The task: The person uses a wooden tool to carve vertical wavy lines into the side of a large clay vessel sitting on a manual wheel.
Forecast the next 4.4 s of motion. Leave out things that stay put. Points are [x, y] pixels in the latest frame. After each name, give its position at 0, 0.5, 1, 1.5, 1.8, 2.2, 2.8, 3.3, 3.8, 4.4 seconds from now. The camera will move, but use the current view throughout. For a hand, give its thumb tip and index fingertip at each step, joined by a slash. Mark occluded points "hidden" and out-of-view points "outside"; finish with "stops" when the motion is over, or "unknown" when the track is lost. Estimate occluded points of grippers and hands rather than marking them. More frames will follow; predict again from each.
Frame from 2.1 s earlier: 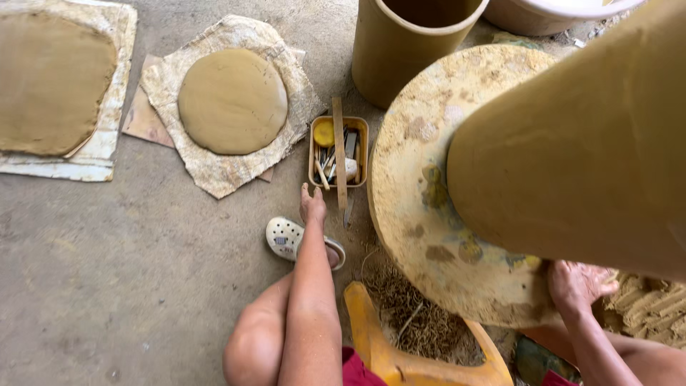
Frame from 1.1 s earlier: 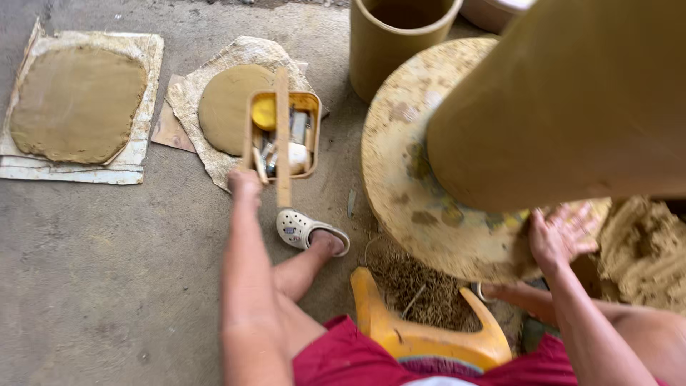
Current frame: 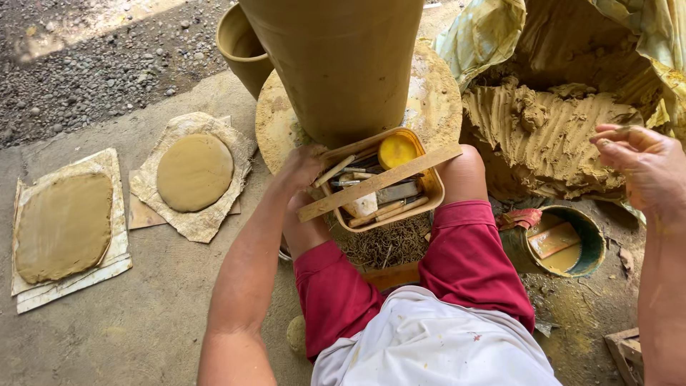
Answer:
yellow plastic tub of pottery tools: [379, 180] [382, 183] [378, 175] [378, 175] [378, 175] [378, 175] [378, 175] [376, 193] [107, 230] [161, 271]
long flat wooden slat: [381, 182] [390, 180] [382, 176] [288, 188] [303, 183] [375, 207] [371, 175] [385, 188] [127, 223] [179, 267]
thin wooden carving tool: [376, 258] [376, 258] [376, 258] [376, 258] [376, 258] [376, 258] [376, 258] [376, 258] [376, 258] [369, 270]
left hand: [319, 164]/[319, 150] [337, 164]/[322, 152] [349, 192]/[347, 180] [244, 245]/[236, 234] [249, 237]/[239, 221] [327, 230]/[329, 208] [355, 195]/[329, 178] [346, 236]/[334, 218] [123, 288]/[111, 265] [198, 308]/[191, 299]
right hand: [603, 146]/[598, 140] [576, 176]/[577, 159] [475, 143]/[474, 138] [416, 173]/[404, 162] [419, 170]/[405, 159] [440, 157]/[417, 162] [418, 171]/[415, 146] [422, 170]/[412, 145] [379, 258]/[364, 258] [376, 286]/[371, 284]

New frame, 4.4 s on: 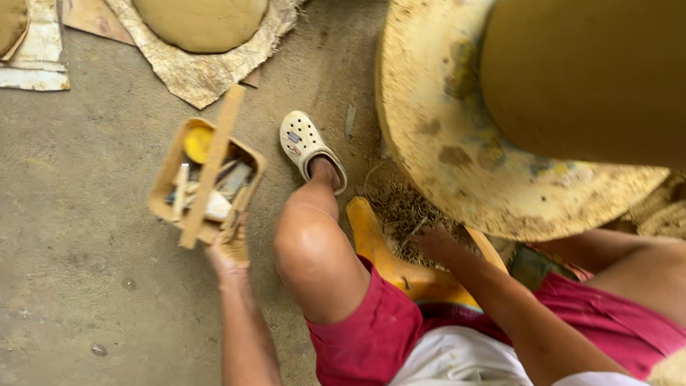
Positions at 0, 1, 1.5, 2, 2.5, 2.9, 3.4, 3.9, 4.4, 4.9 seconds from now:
yellow plastic tub of pottery tools: [208, 182] [272, 148] stops
long flat wooden slat: [212, 166] [277, 143] stops
thin wooden carving tool: [416, 228] [457, 199] [570, 192] [474, 193] [490, 192] [489, 202] [477, 200] [482, 184] [520, 165] [404, 167]
left hand: [227, 224]/[217, 208] [207, 206]/[199, 196] [591, 292]/[577, 244] [588, 286]/[607, 282] [498, 225]/[506, 206] [538, 269]/[526, 235] [601, 272]/[596, 255] [565, 272]/[561, 255] [561, 220]/[572, 207] [481, 197]/[489, 191]
right hand: [425, 252]/[416, 245] [499, 242]/[477, 209] outside [658, 315]/outside [601, 268]/[598, 255] [601, 272]/[600, 255] [583, 278]/[601, 262] [578, 236]/[579, 227] [642, 172]/[632, 167] [536, 152]/[526, 152]

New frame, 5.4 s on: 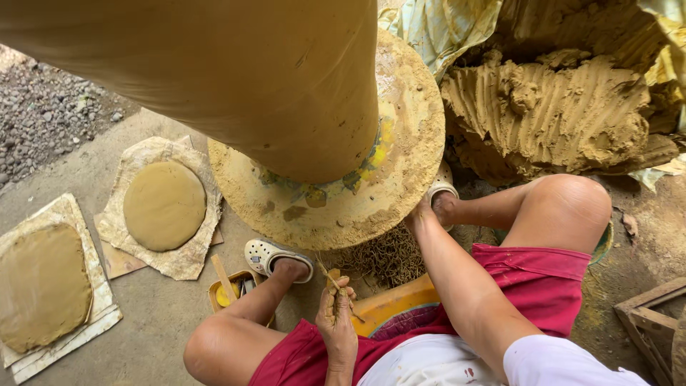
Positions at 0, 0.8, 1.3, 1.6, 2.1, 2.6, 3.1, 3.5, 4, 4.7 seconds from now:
thin wooden carving tool: [337, 287] [414, 253] [416, 181] [398, 172] [388, 171] [366, 182] [342, 160] [331, 163] [336, 160] [389, 193]
large tall clay vessel: [252, 77] [252, 77] [252, 77] [252, 77] [293, 152] [279, 123] [276, 136] [276, 136] [276, 136] [270, 137]
round manual pottery wheel: [327, 190] [327, 190] [327, 190] [327, 190] [336, 201] [334, 213] [331, 233] stops
left hand: [344, 293]/[347, 282] [411, 279]/[411, 265] [335, 245]/[289, 215] [336, 243]/[291, 212] [341, 243]/[295, 213] [325, 243]/[297, 212] [338, 248]/[297, 212] [343, 247]/[300, 211] [342, 243]/[301, 210] [384, 244]/[354, 219]
right hand: [406, 161]/[387, 159] [408, 261]/[393, 246] [416, 197]/[403, 182] [383, 165]/[376, 165] [380, 184]/[383, 171] [369, 199]/[359, 189] [348, 182]/[347, 187] [337, 182]/[338, 183] [339, 179]/[344, 180] [389, 191]/[382, 193]

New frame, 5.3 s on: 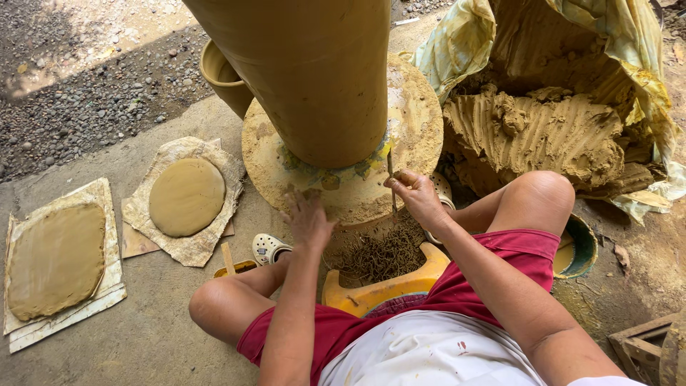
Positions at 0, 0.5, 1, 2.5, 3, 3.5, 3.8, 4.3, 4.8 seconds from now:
thin wooden carving tool: [391, 180] [365, 176] [362, 136] [356, 125] [352, 120] [351, 119] [351, 122] [362, 139] [371, 142]
large tall clay vessel: [305, 75] [306, 76] [315, 98] stops
left hand: [339, 220]/[314, 195] [336, 219]/[311, 180] [334, 215]/[319, 182] stops
right hand: [390, 182]/[386, 183] [363, 185]/[365, 180] [363, 147]/[361, 151] [357, 135]/[348, 144] [353, 133]/[344, 143] [351, 132]/[344, 143] [352, 136]/[347, 146] [361, 145]/[361, 155] [371, 151]/[369, 159]

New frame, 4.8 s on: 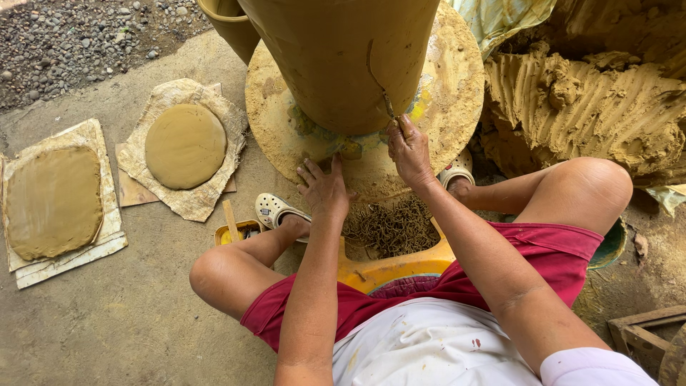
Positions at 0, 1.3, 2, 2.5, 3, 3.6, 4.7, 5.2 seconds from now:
thin wooden carving tool: [391, 113] [391, 135] [393, 149] [382, 165] [409, 92] [397, 71] [397, 70] [397, 77]
left hand: [355, 195]/[333, 154] [353, 198]/[335, 157] [356, 189]/[335, 155] [367, 165]/[367, 158] [355, 200]/[333, 167] [351, 198]/[330, 170] [335, 195]/[326, 170] [337, 196]/[326, 168]
right hand: [391, 124]/[387, 132] [393, 146]/[388, 158] [398, 160]/[392, 172] [400, 177]/[404, 174] [412, 114]/[404, 125] [396, 92]/[391, 98] [393, 89]/[389, 100] [395, 96]/[391, 103]

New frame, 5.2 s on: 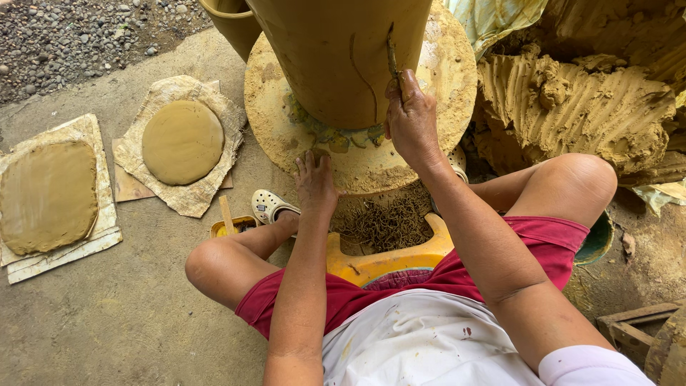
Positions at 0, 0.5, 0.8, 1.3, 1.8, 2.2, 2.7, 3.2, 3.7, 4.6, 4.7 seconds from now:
thin wooden carving tool: [394, 69] [397, 81] [400, 82] [406, 91] [404, 110] [406, 121] [398, 143] [376, 168] [409, 139] [365, 168] [363, 169]
left hand: [335, 188]/[324, 160] [334, 189]/[324, 156] [336, 189]/[323, 155] [336, 190]/[324, 156] [333, 190]/[321, 157] [328, 190]/[320, 157] [313, 185]/[315, 154] [359, 177]/[355, 161] [337, 178]/[307, 148] [345, 166]/[340, 155] [337, 158]/[331, 149]
right hand: [392, 87]/[388, 94] [398, 93]/[398, 96] [401, 95]/[401, 92] [407, 103]/[407, 110] [405, 122]/[404, 131] [408, 129]/[406, 139] [408, 152]/[404, 164] [400, 172]/[391, 167] [410, 144]/[407, 149] [373, 176]/[372, 163] [376, 173]/[376, 168]

